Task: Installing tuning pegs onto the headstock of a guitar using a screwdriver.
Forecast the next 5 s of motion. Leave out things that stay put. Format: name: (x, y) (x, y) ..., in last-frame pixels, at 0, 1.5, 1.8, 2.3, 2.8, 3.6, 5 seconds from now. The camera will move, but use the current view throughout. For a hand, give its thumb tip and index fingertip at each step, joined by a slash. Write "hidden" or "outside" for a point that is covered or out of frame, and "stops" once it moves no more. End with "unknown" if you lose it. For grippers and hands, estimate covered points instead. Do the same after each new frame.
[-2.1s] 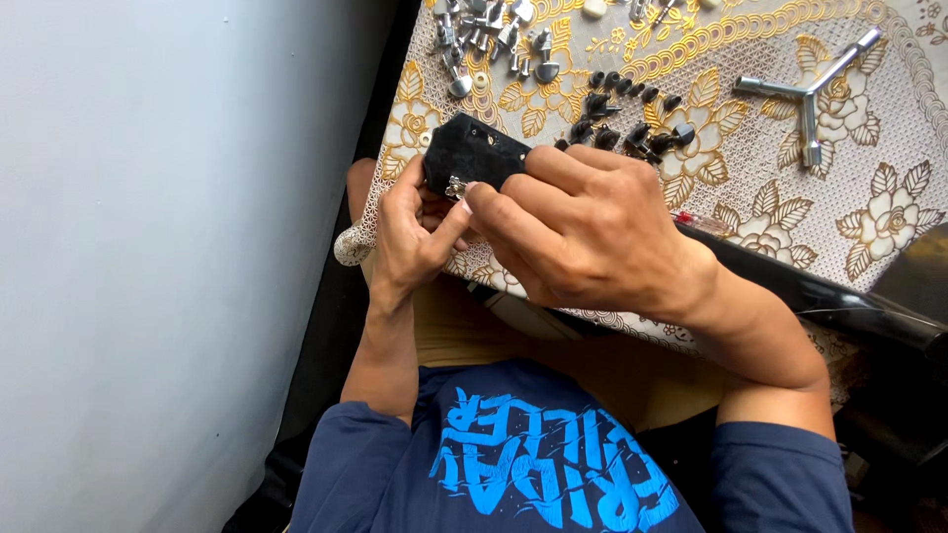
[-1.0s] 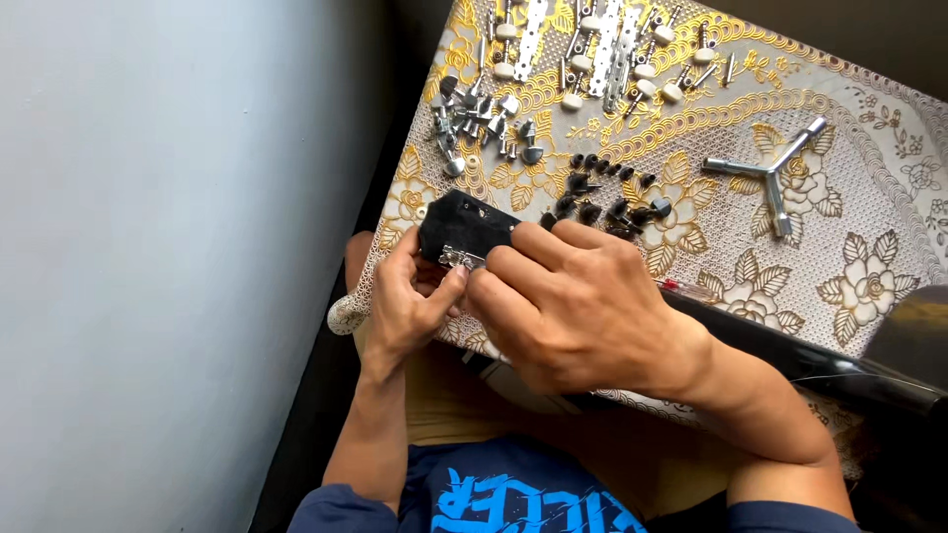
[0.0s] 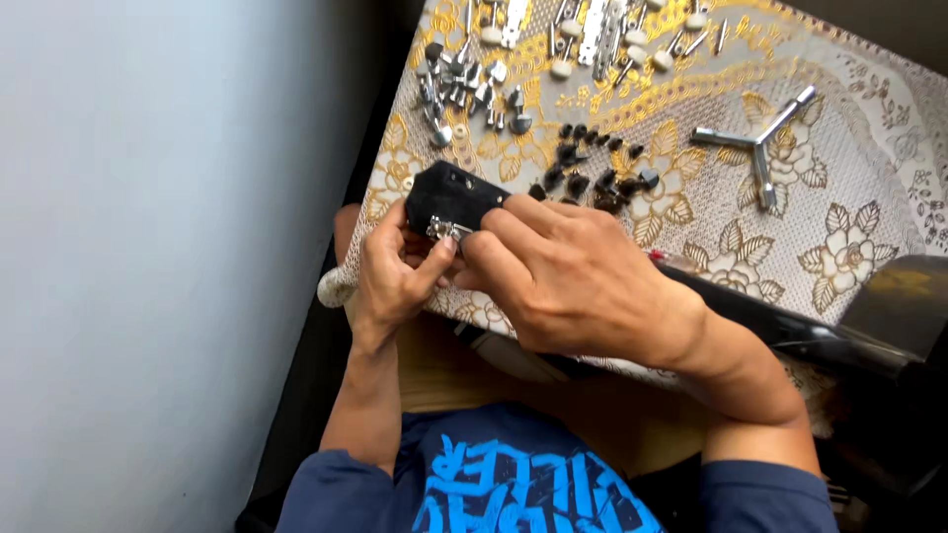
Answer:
black-handled screwdriver: hidden hidden (511, 243) (506, 268) stops
left hand: (454, 239)/(448, 214) (430, 230)/(439, 221) (427, 220)/(441, 227) (426, 221)/(439, 225) (432, 219)/(441, 224) (445, 233)/(440, 224) (444, 238)/(439, 229)
right hand: (459, 262)/(500, 266) (457, 282)/(425, 309) (430, 287)/(520, 273) (425, 267)/(513, 283) (423, 259)/(503, 288) (423, 294)/(511, 292) (428, 249)/(507, 283)

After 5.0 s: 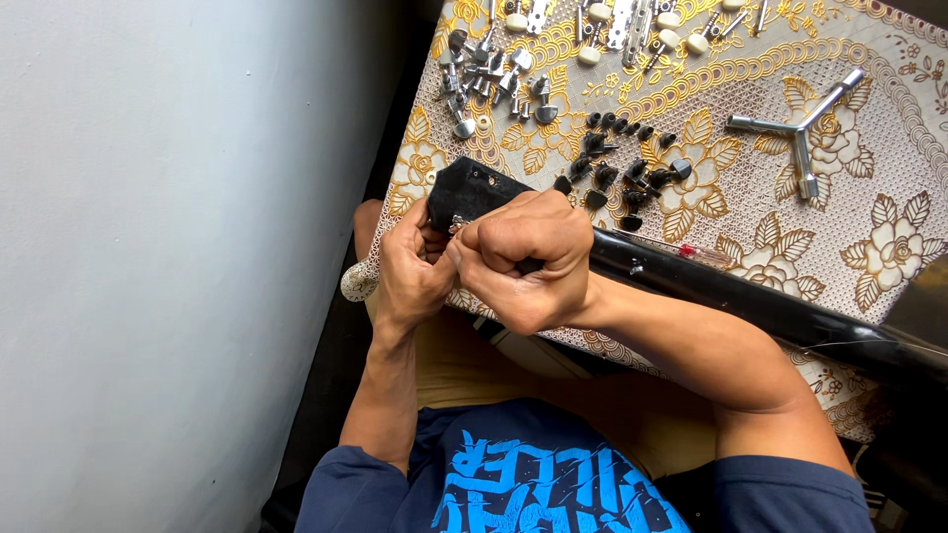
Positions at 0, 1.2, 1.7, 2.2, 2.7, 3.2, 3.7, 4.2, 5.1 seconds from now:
black acoustic guitar: (755, 303) (753, 305) (759, 301) (758, 301) (759, 302) (760, 299) (755, 301) (698, 282) (732, 297)
black-handled screwdriver: (527, 265) (521, 268) hidden hidden hidden hidden (514, 277) (764, 210) (813, 202)
right hand: (451, 243)/(532, 279) (438, 255)/(526, 288) (445, 246)/(498, 254) (449, 228)/(525, 238) (446, 229)/(521, 239) (443, 230)/(520, 240) (453, 237)/(518, 246) (690, 190)/(703, 180) (771, 223)/(750, 202)

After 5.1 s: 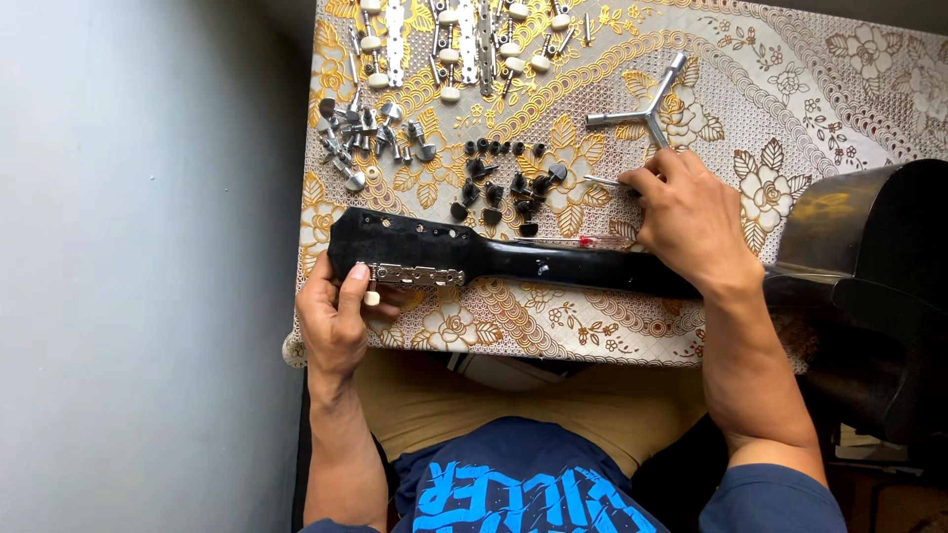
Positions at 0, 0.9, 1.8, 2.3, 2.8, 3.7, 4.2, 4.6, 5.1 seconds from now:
tuning peg with cream button: (541, 62) (541, 62) (541, 62) (542, 62) (543, 61) (466, 187) (426, 285) (403, 295) (400, 290)
left hand: (360, 264)/(375, 268) (351, 261)/(367, 260) (324, 262)/(343, 241) (323, 261)/(343, 241) (324, 261)/(342, 242) (316, 270)/(324, 242) (368, 320)/(333, 303) (431, 286)/(356, 259) (419, 284)/(399, 282)
right hand: (652, 201)/(630, 188) (632, 186)/(638, 157) (572, 38)/(568, 25) (532, 75)/(542, 55) (551, 70)/(535, 49) (487, 160)/(481, 174) (433, 261)/(435, 263) (412, 269)/(416, 283) (417, 256)/(398, 267)

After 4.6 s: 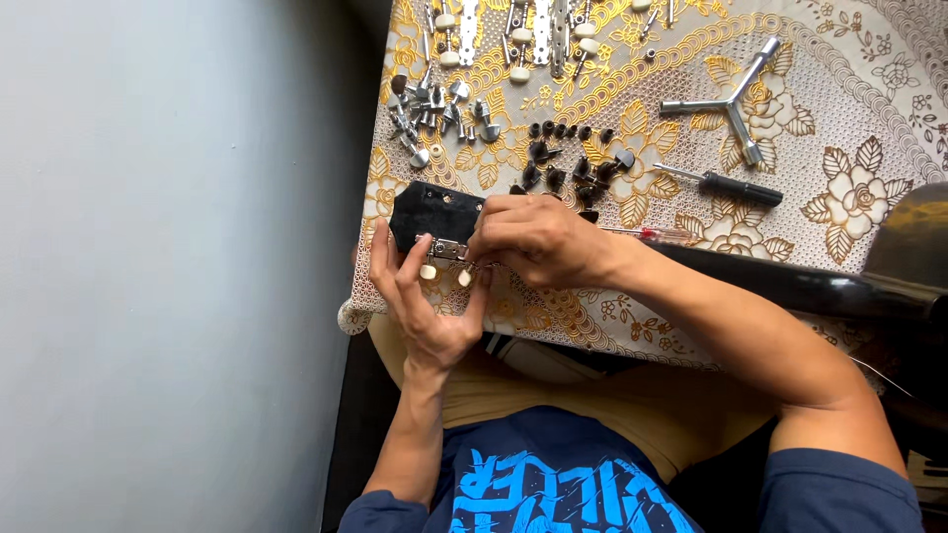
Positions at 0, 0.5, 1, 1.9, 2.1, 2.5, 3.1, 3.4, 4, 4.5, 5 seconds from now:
black acoustic guitar: (726, 272) (718, 270) (721, 266) (722, 260) (724, 261) (725, 264) (722, 264) (724, 268) (704, 268) (718, 271) (718, 271)
tuning peg with cream button: (465, 275) (463, 270) (467, 269) (463, 269) (464, 270) (463, 269) (462, 269) (462, 270) (467, 269) (471, 257) (472, 271)
left hand: (491, 269)/(422, 236) (477, 267)/(459, 262) (478, 266)/(464, 265) (472, 262)/(389, 220) (474, 260)/(391, 218) (472, 261)/(389, 218) (473, 261)/(395, 220) (474, 256)/(396, 220) (477, 255)/(399, 221) (472, 269)/(395, 224) (437, 277)/(387, 226)
right hand: (475, 250)/(478, 264) (480, 238)/(461, 248) (476, 239)/(477, 250) (474, 246)/(463, 244) (475, 247)/(462, 245) (477, 242)/(469, 240) (473, 245)/(470, 243) (477, 244)/(470, 241) (616, 94)/(617, 95) (645, 53)/(652, 42) (645, 136)/(649, 142)

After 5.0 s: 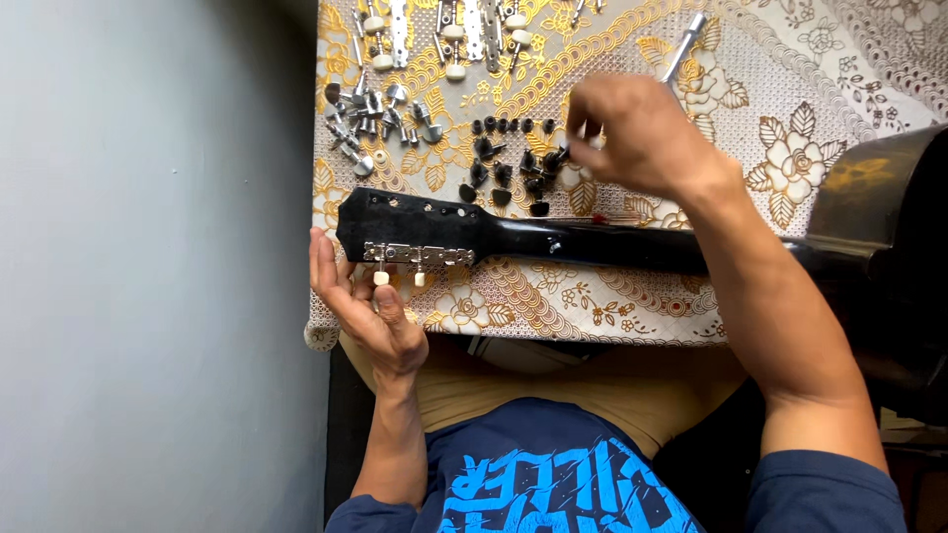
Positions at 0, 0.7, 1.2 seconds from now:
right hand: (581, 124)/(585, 130) (613, 192)/(615, 191) (605, 16)/(593, 10)

